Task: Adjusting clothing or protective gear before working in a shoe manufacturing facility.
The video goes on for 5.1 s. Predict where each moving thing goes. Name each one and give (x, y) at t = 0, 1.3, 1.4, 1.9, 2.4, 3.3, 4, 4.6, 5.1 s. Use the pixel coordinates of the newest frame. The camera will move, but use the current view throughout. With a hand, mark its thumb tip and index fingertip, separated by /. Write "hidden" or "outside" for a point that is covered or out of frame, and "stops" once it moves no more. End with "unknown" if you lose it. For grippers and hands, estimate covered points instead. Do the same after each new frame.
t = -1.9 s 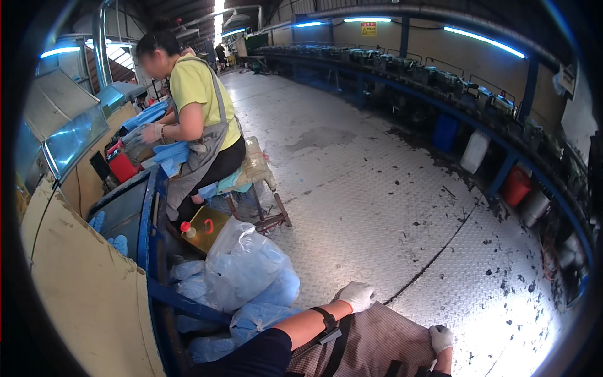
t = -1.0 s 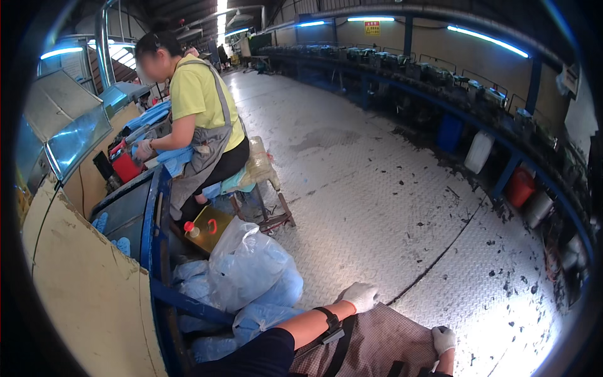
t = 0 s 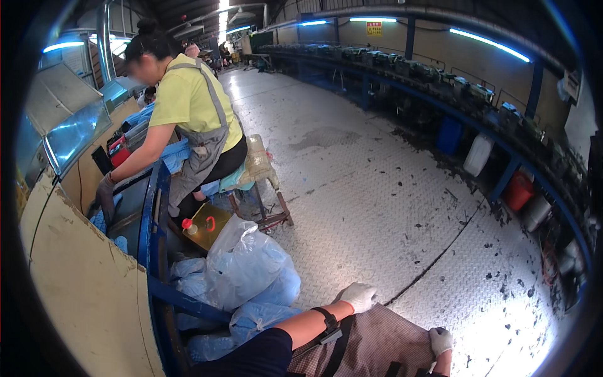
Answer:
left hand: (377, 296)/(371, 294) (370, 298)/(364, 297) (371, 298)/(365, 297) (373, 297)/(367, 296) (377, 296)/(370, 296) (367, 295)/(365, 294) stops

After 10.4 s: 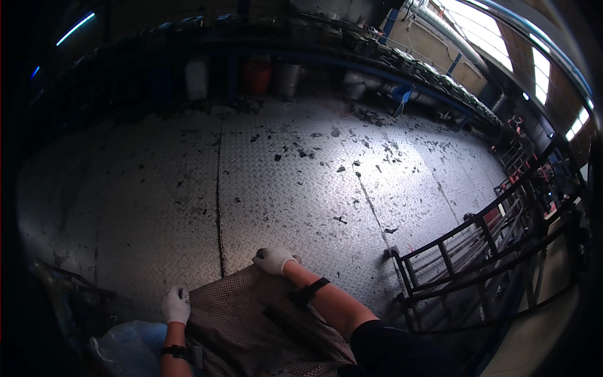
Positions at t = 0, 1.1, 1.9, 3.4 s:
left hand: (184, 291)/(181, 292) (183, 292)/(181, 291) (184, 292)/(181, 292) (208, 306)/(204, 302)

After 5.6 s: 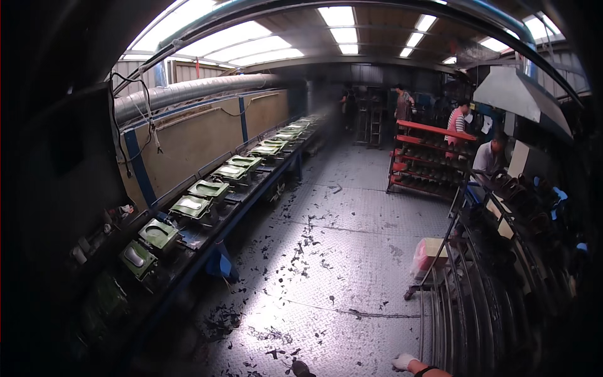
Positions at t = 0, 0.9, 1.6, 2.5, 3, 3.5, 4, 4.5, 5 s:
left hand: outside (270, 295)/(269, 298) (262, 213)/(262, 215) (275, 193)/(273, 193) (296, 151)/(296, 154) (293, 160)/(292, 162) (303, 149)/(303, 150) (309, 143)/(309, 145) (307, 143)/(307, 144)
right hand: (391, 363)/(392, 369) (362, 275)/(367, 279) (339, 222)/(340, 227) (321, 174)/(324, 179) (332, 168)/(333, 170) (338, 160)/(338, 162) (340, 158)/(341, 161) (340, 151)/(339, 153) (338, 143)/(339, 145)

